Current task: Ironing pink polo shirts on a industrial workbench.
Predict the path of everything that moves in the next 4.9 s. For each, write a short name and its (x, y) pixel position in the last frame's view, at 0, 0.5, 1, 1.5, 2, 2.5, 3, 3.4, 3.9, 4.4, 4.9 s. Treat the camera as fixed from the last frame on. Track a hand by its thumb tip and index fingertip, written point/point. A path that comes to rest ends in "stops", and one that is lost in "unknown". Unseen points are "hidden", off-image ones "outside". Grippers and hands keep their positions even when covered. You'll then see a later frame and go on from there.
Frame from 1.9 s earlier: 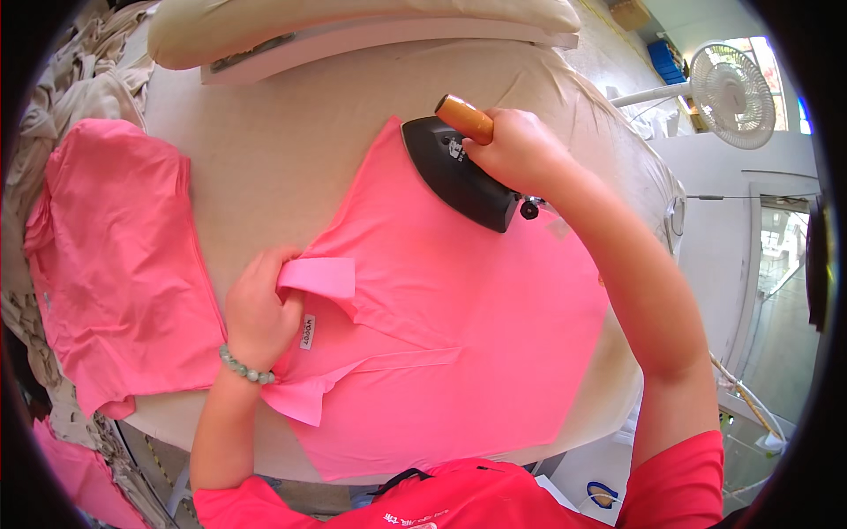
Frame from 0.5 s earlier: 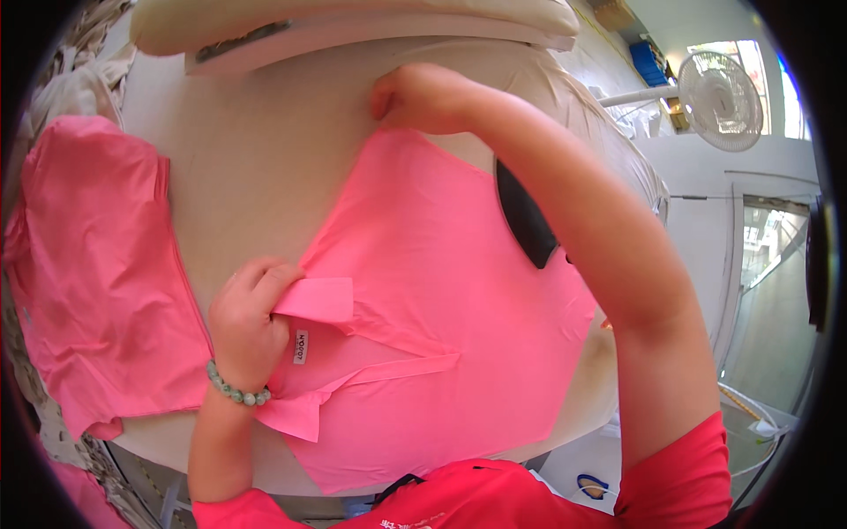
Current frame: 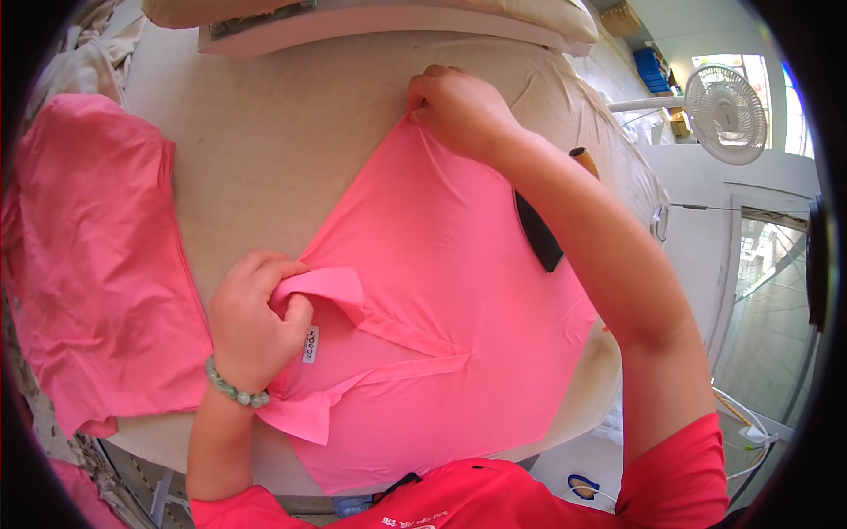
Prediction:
black steam iron with wooden handle: (540, 227) (540, 227) (540, 227) (540, 227) (540, 227) (541, 206) (445, 156) (380, 202) (360, 203) (540, 213) (529, 266)
pink polo shirt with white neck label: (437, 324) (433, 330) (448, 329) (448, 329) (448, 329) (448, 329) (448, 329) (433, 324) (428, 324) (449, 319) (479, 330)
left hand: (288, 286)/(295, 273) (293, 257)/(278, 269) (274, 255)/(292, 217) (291, 216)/(352, 172) (314, 209)/(389, 128) (335, 191)/(404, 115) (304, 240)/(293, 186) (278, 278)/(258, 281) (270, 281)/(257, 282) (298, 248)/(279, 222) (409, 114)/(382, 118)
right hand: (421, 111)/(418, 106) (371, 166)/(398, 134) (334, 199)/(392, 120) (384, 192)/(389, 144) (497, 230)/(510, 182) (548, 198)/(555, 195) (454, 132)/(480, 141) (408, 198)/(420, 195) (399, 205)/(400, 198) (558, 213)/(565, 198) (548, 271)/(556, 250)

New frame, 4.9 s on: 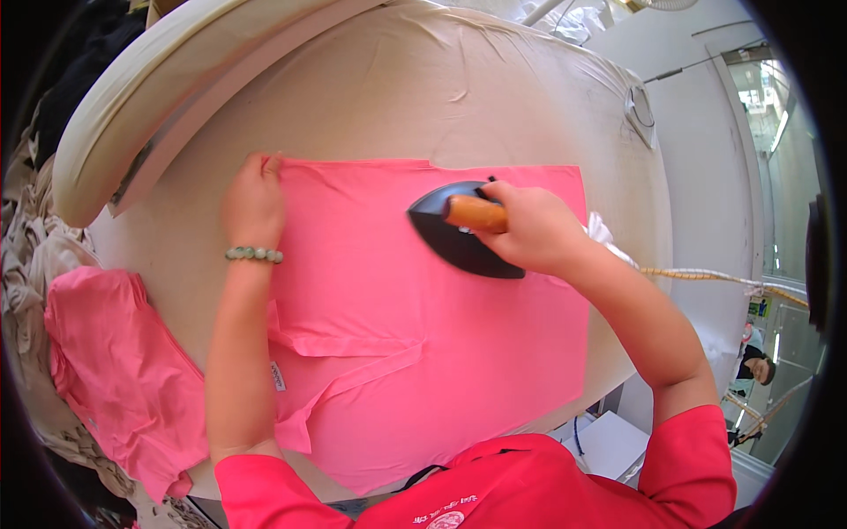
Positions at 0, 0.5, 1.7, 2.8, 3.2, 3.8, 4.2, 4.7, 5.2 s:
black steam iron with wooden handle: (467, 229) (362, 181) (333, 252) (482, 214) (453, 194) (528, 210) (516, 236) (505, 234) (438, 237)
pink polo shirt with white neck label: (423, 317) (422, 320) (426, 300) (457, 308) (451, 304) (441, 319) (435, 320) (431, 322) (428, 323)
left hand: (280, 155)/(268, 169) (276, 151)/(264, 167) (207, 304)/(204, 308) (406, 160)/(399, 154) (369, 135)/(361, 129) (300, 261)/(304, 257) (297, 289)/(306, 274) (426, 263)/(433, 206) (292, 281)/(280, 301)
right hand: (481, 229)/(489, 200) (369, 161)/(370, 157) (288, 310)/(292, 299) (497, 213)/(506, 196) (481, 186)/(480, 187) (542, 197)/(542, 183) (540, 237)/(537, 203) (529, 233)/(528, 199) (469, 249)/(458, 199)

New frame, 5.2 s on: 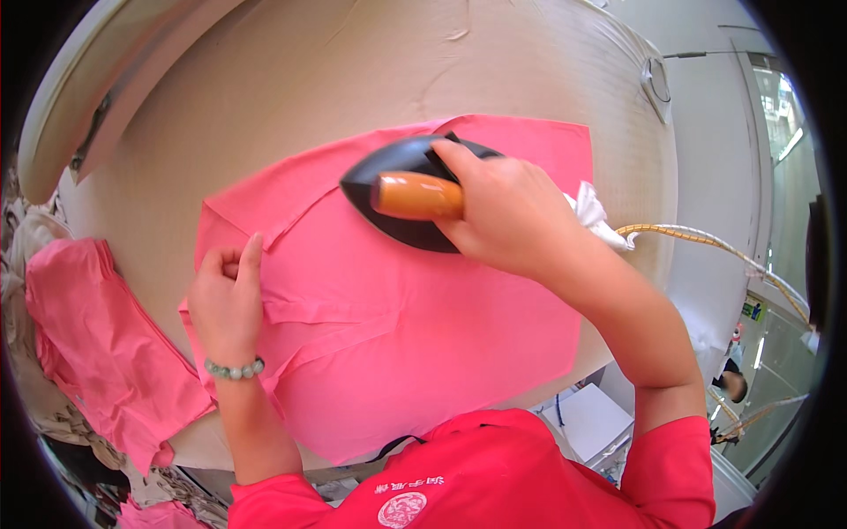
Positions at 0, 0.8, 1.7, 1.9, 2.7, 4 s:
black steam iron with wooden handle: (417, 193) (432, 175) (445, 172) (423, 176) (475, 173) (427, 161)
pink polo shirt with white neck label: (404, 288) (394, 273) (395, 271) (398, 276) (400, 273) (442, 293)
left hand: (256, 240)/(244, 261) (267, 242)/(258, 262) (278, 234)/(284, 215) (277, 242)/(282, 221) (267, 234)/(275, 223) (277, 154)/(280, 134)
right hand: (452, 209)/(442, 152) (475, 169)/(479, 156) (479, 171)/(488, 147) (458, 178)/(464, 154) (517, 174)/(516, 158) (389, 195)/(394, 186)

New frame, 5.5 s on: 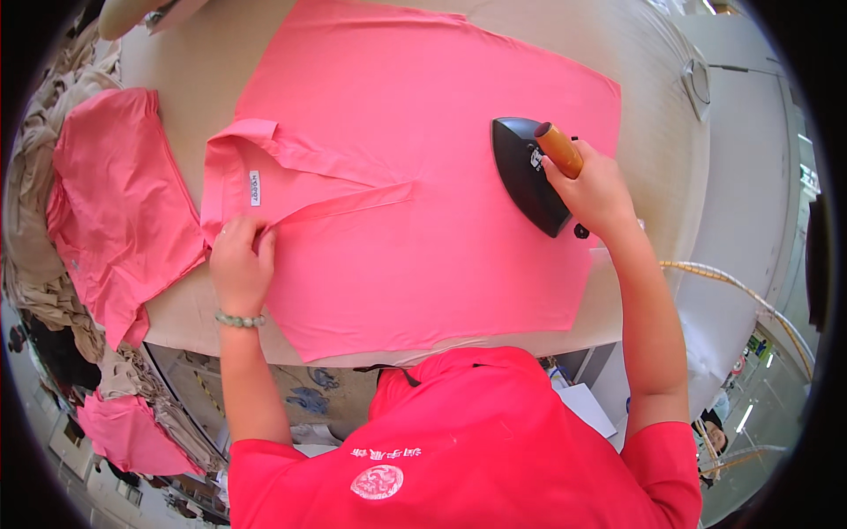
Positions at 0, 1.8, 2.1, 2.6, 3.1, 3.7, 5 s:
black steam iron with wooden handle: (536, 171) (501, 119) (504, 123) (505, 120) (486, 124) (490, 113) (490, 113)
pink polo shirt with white neck label: (421, 185) (407, 179) (396, 178) (391, 181) (401, 185) (395, 181) (364, 190)
left hand: (273, 224)/(261, 217) (337, 242)/(380, 229) (269, 196)/(294, 157) (253, 222)/(247, 209) (278, 156)/(266, 159) (265, 238)/(253, 224) (223, 257)/(232, 244)
right hand: (546, 161)/(563, 157) (527, 112)/(535, 101) (531, 114)/(535, 98) (515, 107)/(543, 73) (510, 106)/(510, 63) (315, 215)/(297, 166) (253, 113)/(248, 112)

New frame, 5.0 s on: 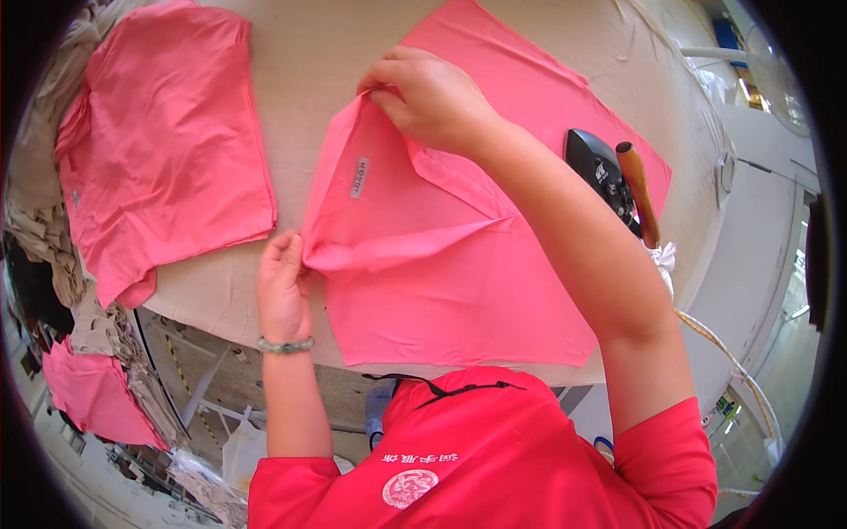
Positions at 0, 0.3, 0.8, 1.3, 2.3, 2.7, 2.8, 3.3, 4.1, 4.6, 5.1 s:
black steam iron with wooden handle: (606, 179) (606, 179) (606, 179) (606, 179) (476, 185) (439, 174) (439, 171) (419, 176) (425, 172) (453, 115) (481, 118)
pink polo shirt with white neck label: (470, 212) (483, 212) (508, 206) (509, 207) (467, 253) (464, 261) (465, 253) (463, 281) (469, 284) (483, 198) (487, 200)
left hand: (287, 238)/(297, 225) (316, 215)/(303, 207) (349, 227)/(341, 220) (385, 144)/(363, 145) (361, 212)/(351, 206) (403, 158)/(373, 142) (402, 156)/(373, 137) (367, 122)/(352, 124) (371, 131)/(356, 139) (366, 134)/(352, 141) (374, 162)/(356, 156)
right hand: (383, 93)/(373, 90) (373, 90)/(370, 82) (421, 223)/(428, 167) (445, 226)/(429, 197) (504, 208)/(491, 185) (460, 200)/(459, 180) (465, 198)/(467, 178) (440, 217)/(448, 198) (433, 226)/(443, 209) (476, 120)/(476, 100) (512, 123)/(503, 89)

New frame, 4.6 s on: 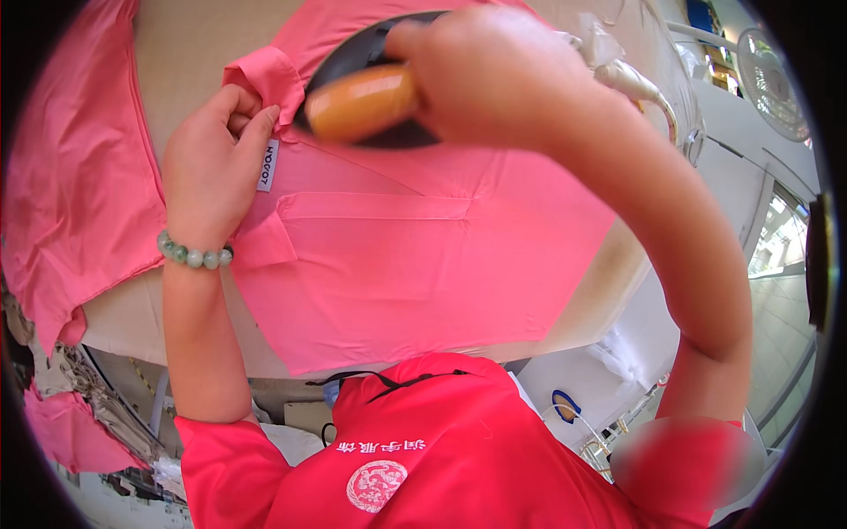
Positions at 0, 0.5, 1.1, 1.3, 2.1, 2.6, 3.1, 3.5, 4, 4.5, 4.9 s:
black steam iron with wooden handle: (381, 85) (420, 83) (350, 185) (353, 139) (491, 137) (511, 214) (390, 263) (493, 252) (489, 180) (503, 190) (483, 201)
pink polo shirt with white neck label: (423, 185) (429, 190) (417, 319) (428, 249) (461, 212) (449, 210) (467, 206) (456, 206) (455, 218) (454, 209) (435, 231)
left hand: (270, 113)/(254, 123) (279, 151)/(258, 144) (267, 203)/(257, 201) (260, 202)/(249, 203) (290, 175)/(254, 151) (279, 120)/(260, 127) (273, 115)/(256, 118) (264, 120)/(253, 119) (253, 124)/(242, 139) stops
right hand: (415, 89)/(416, 60) (465, 90)/(454, 43) (355, 257)/(363, 226) (377, 197)/(386, 173) (523, 155)/(523, 133) (538, 247)/(541, 215) (351, 338)/(397, 290) (487, 290)/(520, 257) (494, 218)/(532, 199) (524, 219)/(546, 195) (509, 247)/(519, 222)

